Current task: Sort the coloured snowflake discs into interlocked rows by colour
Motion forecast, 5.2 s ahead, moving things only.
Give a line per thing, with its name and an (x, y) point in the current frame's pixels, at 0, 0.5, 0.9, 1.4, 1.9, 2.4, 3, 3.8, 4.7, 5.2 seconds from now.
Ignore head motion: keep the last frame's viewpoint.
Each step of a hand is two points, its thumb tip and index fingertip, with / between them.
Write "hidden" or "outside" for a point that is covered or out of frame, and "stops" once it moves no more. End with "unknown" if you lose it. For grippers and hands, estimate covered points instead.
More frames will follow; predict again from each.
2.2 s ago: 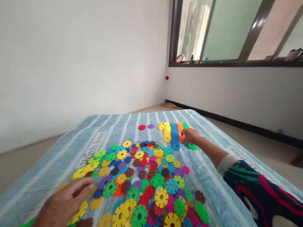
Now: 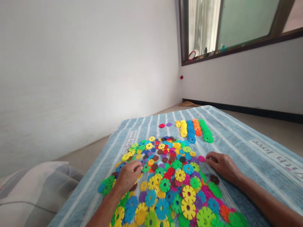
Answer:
green snowflake disc: (165, 185) (165, 185) (165, 185) (165, 185) (165, 185) (165, 185) (167, 188) (160, 173) (183, 200) (191, 172)
left hand: (141, 167)/(142, 170) (146, 175)/(149, 169) (147, 175)/(150, 168) (144, 165)/(148, 163) (156, 172)/(159, 176) (165, 181)/(166, 186) (167, 191)/(164, 188) (160, 173)/(159, 175) (183, 203)/(183, 207) (161, 172)/(162, 168)
right hand: (207, 160)/(207, 162) (207, 162)/(208, 164) (207, 162)/(208, 163) (206, 160)/(207, 163) (207, 160)/(208, 163) (207, 160)/(208, 163) (208, 160)/(208, 162) (205, 162)/(205, 167) (184, 205)/(185, 211) (191, 175)/(192, 181)

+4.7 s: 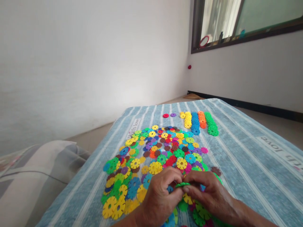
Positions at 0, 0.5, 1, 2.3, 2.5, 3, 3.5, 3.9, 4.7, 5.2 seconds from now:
green snowflake disc: (182, 185) (192, 160) (190, 163) (213, 148) (210, 148) (216, 135) (214, 129) (214, 130) hidden hidden
green snowflake disc: (162, 160) (162, 160) (161, 161) (212, 148) (210, 148) (216, 136) (213, 131) (212, 131) hidden hidden
left hand: (183, 188)/(182, 191) (162, 159)/(163, 155) (161, 163)/(161, 161) (179, 175)/(182, 175) (180, 175)/(183, 178) (178, 174)/(182, 177) (176, 174)/(180, 178) (177, 175)/(180, 179) (175, 177)/(176, 184) (175, 177)/(175, 185)
right hand: (183, 190)/(184, 194) (192, 163)/(192, 169) (192, 165)/(191, 168) (217, 148)/(215, 151) (214, 149)/(211, 151) (219, 138)/(212, 135) (217, 133)/(211, 128) (215, 134)/(213, 127) (206, 128)/(208, 127) (205, 130)/(211, 127)

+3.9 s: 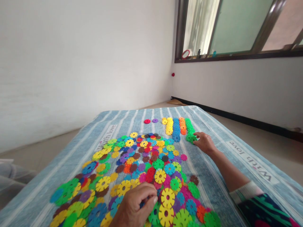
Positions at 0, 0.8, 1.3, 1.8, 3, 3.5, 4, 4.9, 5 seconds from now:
bunch of yellow snowflake discs: (160, 177) (160, 177) (160, 177) (160, 177) (160, 177) (160, 177) (162, 179) (166, 189) (169, 197)
left hand: (155, 196)/(158, 201) (153, 198)/(153, 208) (153, 198)/(152, 209) (153, 199)/(153, 210) (147, 186)/(150, 192) (158, 181)/(161, 181) (161, 180)/(160, 180) (166, 191)/(161, 192) (168, 199)/(165, 199)
right hand: (195, 142)/(193, 135) (187, 136)/(189, 135) (187, 138)/(192, 135) (188, 139)/(190, 137) (193, 156)/(195, 154) (191, 162)/(194, 166) stops

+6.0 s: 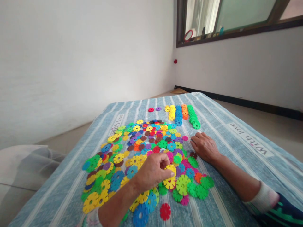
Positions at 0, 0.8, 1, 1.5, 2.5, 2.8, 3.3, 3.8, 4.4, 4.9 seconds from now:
bunch of yellow snowflake discs: (170, 171) (170, 182) (171, 184) (171, 184) (169, 184) (168, 178) (163, 165) (163, 166) (165, 120) (168, 119)
left hand: (172, 174)/(165, 170) (169, 186)/(169, 181) (170, 189)/(173, 182) (169, 189)/(166, 188) (169, 187)/(168, 191) (168, 181)/(171, 184) (165, 166)/(166, 168) (160, 169)/(162, 171) (163, 121)/(164, 122) (166, 120)/(167, 119)

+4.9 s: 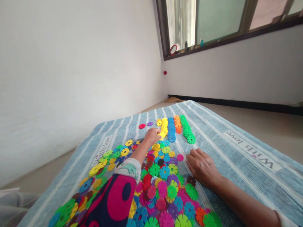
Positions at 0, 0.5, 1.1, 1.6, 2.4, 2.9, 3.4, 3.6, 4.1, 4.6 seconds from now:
yellow snowflake disc: (159, 122) (159, 122) (159, 122) (159, 122) (159, 122) (158, 122) (158, 131) (162, 136) (162, 137) (165, 140)
left hand: (160, 137)/(161, 136) (158, 136)/(159, 135) (161, 137)/(162, 137) (162, 137)/(162, 136) (160, 125)/(157, 126) (158, 123)/(156, 124) (159, 131)/(155, 131) (163, 135)/(160, 135) (161, 137)/(160, 134) (165, 149)/(165, 149)

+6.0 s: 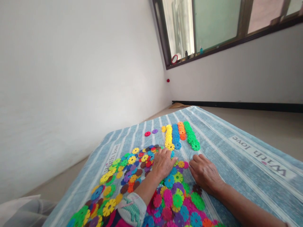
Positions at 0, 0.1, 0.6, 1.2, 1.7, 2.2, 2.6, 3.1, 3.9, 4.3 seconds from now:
left hand: (177, 157)/(172, 156) (174, 155)/(171, 154) (172, 149)/(169, 148) (171, 152)/(170, 152) (158, 173)/(161, 172) (144, 191)/(148, 191) (145, 190)/(148, 192) (144, 187)/(148, 183) (147, 189)/(149, 187) (146, 189)/(150, 188)
right hand: (191, 164)/(193, 171) (190, 165)/(193, 172) (191, 165)/(193, 172) (191, 165)/(193, 172) (192, 167)/(196, 173) (193, 168)/(196, 172) (193, 168)/(195, 173) (192, 168)/(194, 173) (194, 171)/(195, 173) (194, 171)/(196, 172)

